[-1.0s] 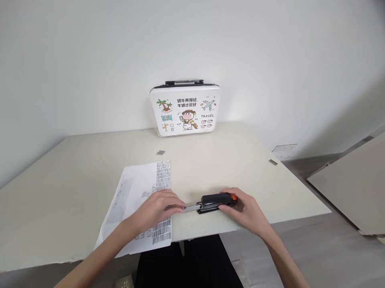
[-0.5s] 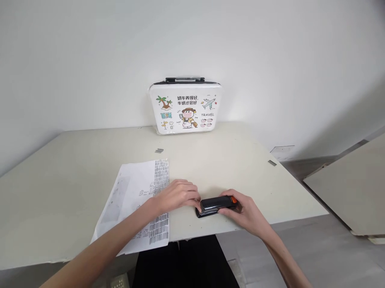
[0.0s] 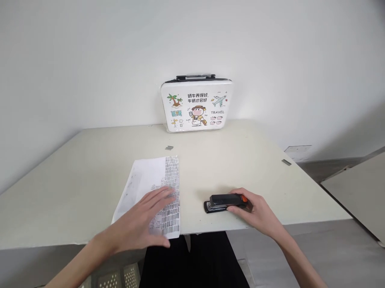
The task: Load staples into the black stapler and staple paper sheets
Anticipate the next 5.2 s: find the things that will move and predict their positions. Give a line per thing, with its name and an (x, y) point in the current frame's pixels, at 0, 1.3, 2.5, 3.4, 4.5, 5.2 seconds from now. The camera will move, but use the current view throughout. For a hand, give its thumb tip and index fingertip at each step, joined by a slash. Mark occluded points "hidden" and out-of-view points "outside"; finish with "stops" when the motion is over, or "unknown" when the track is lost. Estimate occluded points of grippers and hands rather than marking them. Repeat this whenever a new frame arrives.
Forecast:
printed white paper sheets: (152, 196) (177, 189) (188, 180) stops
left hand: (171, 241)/(179, 198) (209, 220)/(210, 197) (214, 215)/(214, 188) (215, 216)/(213, 183) (215, 218)/(213, 185) (215, 219)/(212, 183)
right hand: (229, 205)/(230, 199) (231, 204)/(230, 197) (229, 182)/(219, 183) (204, 180)/(201, 182) (200, 184)/(199, 180) (203, 182)/(202, 187)

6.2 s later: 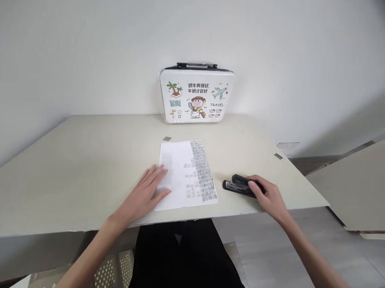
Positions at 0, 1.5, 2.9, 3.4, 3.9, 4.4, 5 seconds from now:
black stapler with orange button: (242, 186) (203, 152) (190, 154) (186, 156) (188, 156) (192, 150) (199, 146)
printed white paper sheets: (185, 174) (238, 160) stops
left hand: (169, 192)/(170, 171) (174, 142)/(177, 143) (160, 138)/(170, 143) (161, 144)/(174, 145) (164, 146)/(176, 146) (175, 147)/(181, 147) (175, 149)/(176, 143)
right hand: (248, 182)/(245, 183) (200, 155)/(201, 150) (191, 157)/(194, 153) (197, 155)/(187, 156) (196, 154)/(190, 158) (205, 153)/(194, 151) (207, 154)/(202, 147)

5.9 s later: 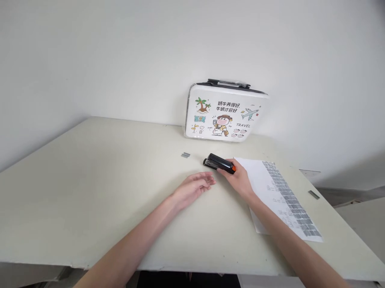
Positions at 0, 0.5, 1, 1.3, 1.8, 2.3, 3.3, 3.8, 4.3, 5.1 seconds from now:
black stapler with orange button: (220, 164) (187, 160) (169, 151) stops
printed white paper sheets: (275, 197) (275, 197) (275, 197) (275, 197) (275, 197) (275, 197) (275, 197) (272, 191) (245, 218) (163, 237)
silver staple strip: (202, 179) (205, 182) (212, 184) (259, 185) (319, 197) (316, 199) stops
left hand: (210, 185)/(212, 176) (208, 178)/(214, 179) (214, 177)/(221, 180) (216, 173)/(222, 178) (184, 160)/(187, 156) (199, 174)/(201, 178) (202, 164)/(199, 157) (198, 164)/(197, 159) (224, 182)/(222, 172) (185, 201)/(187, 177)
right hand: (219, 169)/(223, 165) (190, 163)/(191, 156) (215, 187)/(211, 184) (265, 189)/(263, 187) (320, 199)/(322, 203) (296, 208)/(291, 208) (285, 209)/(280, 204) (280, 207)/(278, 194) (244, 230)/(241, 209) (248, 201)/(245, 187)

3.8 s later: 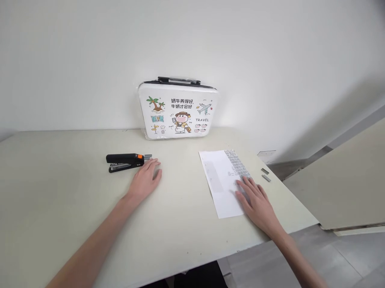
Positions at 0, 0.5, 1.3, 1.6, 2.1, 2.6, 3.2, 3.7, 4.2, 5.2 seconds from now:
black stapler with orange button: (125, 162) (125, 162) (125, 162) (125, 162) (125, 162) (125, 162) (125, 162) (126, 163) (151, 165) (208, 204)
printed white paper sheets: (229, 182) (199, 216) (101, 269) (101, 273) (108, 266) stops
left hand: (159, 171)/(161, 165) (183, 184)/(184, 174) (146, 214)/(147, 187) (142, 209)/(148, 188) (125, 199)/(131, 184) (126, 161)/(123, 151) (135, 182)/(140, 157) (129, 166)/(129, 154) (152, 168)/(151, 162) (201, 211)/(192, 208)
right hand: (238, 194)/(237, 182) (206, 227)/(204, 206) (209, 196)/(208, 183) (210, 197)/(209, 183) (210, 197)/(208, 184) (210, 196)/(208, 183) (210, 196)/(208, 184) (210, 196)/(208, 184) (210, 195)/(207, 184) (225, 189)/(215, 191)

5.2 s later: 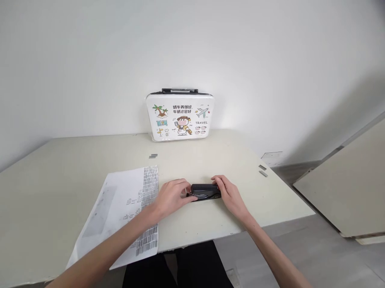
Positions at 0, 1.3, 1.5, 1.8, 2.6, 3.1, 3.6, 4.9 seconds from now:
silver staple strip: (152, 158) (151, 155) (160, 154) (178, 169) (186, 193) (186, 193) (184, 193) hidden
left hand: (198, 197)/(190, 196) (154, 155)/(150, 151) (160, 151)/(163, 155) (181, 164)/(181, 172) (183, 189)/(183, 191) (182, 191)/(182, 192) (182, 192)/(181, 193) (195, 198)/(191, 200)
right hand: (219, 178)/(211, 182) (205, 194)/(206, 187) (205, 193)/(206, 186) (205, 194)/(206, 186) (205, 194)/(207, 186) (205, 194)/(207, 187) (206, 194)/(207, 187) (208, 195)/(205, 186)

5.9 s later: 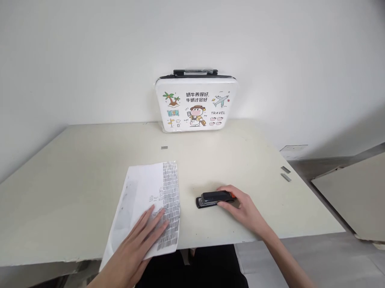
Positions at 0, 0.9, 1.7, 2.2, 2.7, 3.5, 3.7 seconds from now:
black stapler with orange button: (215, 198) (226, 205) stops
printed white paper sheets: (147, 206) (176, 192) (184, 184) (184, 184) (180, 184) stops
left hand: (144, 245)/(167, 223) (204, 228)/(209, 205) (211, 223)/(212, 192) (211, 217)/(211, 189) (208, 217)/(207, 191) (194, 210)/(190, 183) (194, 210)/(190, 183)
right hand: (220, 202)/(218, 195) (230, 209)/(229, 203) (214, 186)/(209, 185) stops

